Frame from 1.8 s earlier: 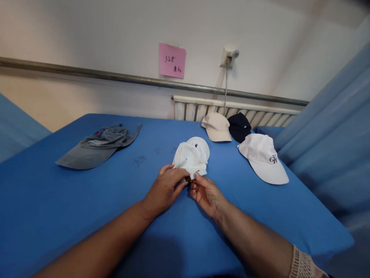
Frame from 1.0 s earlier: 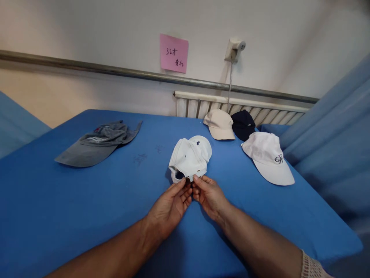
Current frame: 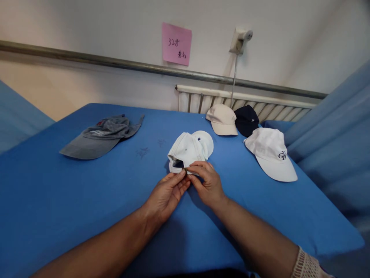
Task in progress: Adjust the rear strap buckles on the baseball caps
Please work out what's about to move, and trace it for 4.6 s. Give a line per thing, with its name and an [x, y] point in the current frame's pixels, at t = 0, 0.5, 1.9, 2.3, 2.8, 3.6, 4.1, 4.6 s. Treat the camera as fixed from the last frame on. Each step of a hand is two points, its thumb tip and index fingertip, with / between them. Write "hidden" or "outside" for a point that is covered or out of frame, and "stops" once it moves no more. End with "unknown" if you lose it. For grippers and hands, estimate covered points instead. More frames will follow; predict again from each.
left hand: [185, 171]/[184, 172] [187, 172]/[185, 172] [187, 171]/[183, 173] [187, 170]/[183, 173] [192, 173]/[191, 174] [191, 173]/[188, 174] [193, 175]/[188, 175] [193, 177]/[185, 176]
right hand: [191, 175]/[185, 170] [191, 176]/[187, 174] [197, 173]/[198, 170] [195, 174]/[198, 172] [189, 177]/[191, 172] [190, 177]/[191, 176] stops

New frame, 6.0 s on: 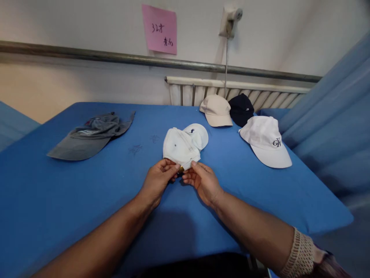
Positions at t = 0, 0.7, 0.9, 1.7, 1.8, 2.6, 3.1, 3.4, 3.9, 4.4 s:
white baseball cap with small navy pony logo: [184, 146] [182, 146] [183, 146] [178, 145] [178, 145] [176, 147] stops
left hand: [182, 166]/[177, 167] [178, 165]/[174, 167] [173, 164]/[170, 169] [169, 161]/[170, 155] [168, 160]/[168, 154] [174, 165]/[177, 162] [175, 169]/[178, 162] [173, 171]/[176, 164] [173, 169]/[170, 171] [169, 165]/[169, 164]
right hand: [190, 162]/[187, 167] [192, 162]/[193, 164] [192, 162]/[195, 163] [180, 171]/[178, 160] [178, 170]/[174, 157] [180, 165]/[176, 166] [182, 166]/[181, 168] [186, 169]/[178, 169] [182, 169]/[177, 169] [181, 169]/[178, 169]

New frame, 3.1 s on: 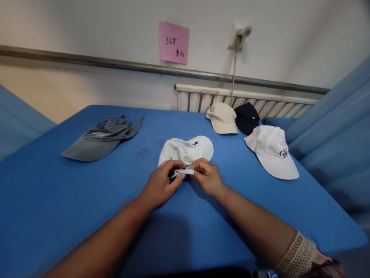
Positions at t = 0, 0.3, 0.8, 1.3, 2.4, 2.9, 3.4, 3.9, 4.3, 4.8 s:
left hand: [184, 174]/[186, 167] [182, 176]/[185, 170] [182, 174]/[179, 175] [178, 170]/[178, 169] [178, 174]/[179, 176] [180, 173]/[182, 174] [182, 179]/[185, 164] [181, 173]/[187, 171] [182, 171]/[183, 172] [184, 171]/[181, 171]

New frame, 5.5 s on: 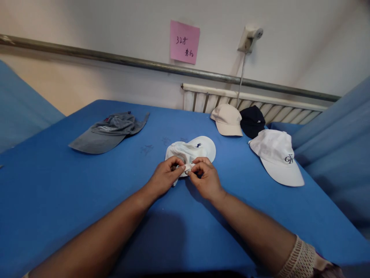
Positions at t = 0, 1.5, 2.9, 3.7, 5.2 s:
white baseball cap with small navy pony logo: [190, 153] [188, 152] [189, 154] [190, 160] [195, 164]
left hand: [187, 167]/[183, 169] [190, 175]/[186, 180] [181, 184]/[193, 168] [173, 161]/[170, 163] [178, 168]/[180, 170]
right hand: [191, 172]/[191, 174] [192, 170]/[188, 164] [205, 168]/[202, 168] [192, 194]/[194, 193] [212, 168]/[213, 169]

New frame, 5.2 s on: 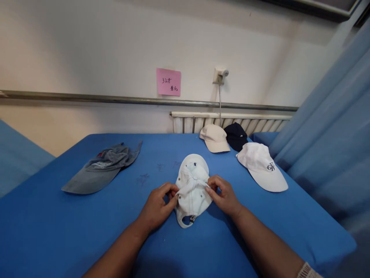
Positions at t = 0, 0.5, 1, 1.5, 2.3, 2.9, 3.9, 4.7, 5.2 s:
white baseball cap with small navy pony logo: [193, 188] [195, 194] [195, 195] [193, 195] [191, 200] [190, 198] [195, 202] [189, 203] [186, 203]
left hand: [178, 195]/[179, 196] [181, 199]/[180, 204] [181, 199]/[180, 204] [184, 203]/[185, 195] [181, 197]/[180, 197] [183, 193]/[178, 195] [193, 205]/[197, 192] [170, 186]/[170, 186] [169, 185]/[167, 179]
right hand: [208, 189]/[209, 190] [208, 199]/[211, 198] [206, 195]/[206, 193] [198, 202]/[196, 201] [193, 192]/[191, 193] [192, 198]/[189, 194] [203, 187]/[204, 184] [211, 188]/[209, 188] [214, 188]/[212, 187]

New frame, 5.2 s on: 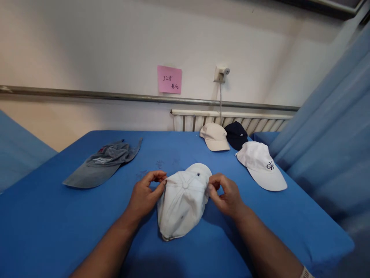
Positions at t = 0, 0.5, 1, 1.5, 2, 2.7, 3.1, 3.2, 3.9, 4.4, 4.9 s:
white baseball cap with small navy pony logo: [184, 199] [178, 197] [184, 199] [235, 164] [242, 168] [238, 166] [235, 166] [236, 166] [236, 169] stops
left hand: [167, 181]/[166, 175] [161, 175]/[159, 173] [152, 169]/[149, 167] [164, 176]/[160, 174] [172, 185]/[172, 185] [177, 191]/[178, 193] [179, 192]/[178, 194] [179, 193]/[179, 194] [147, 175]/[147, 167] [117, 166]/[112, 161] [121, 163]/[118, 163]

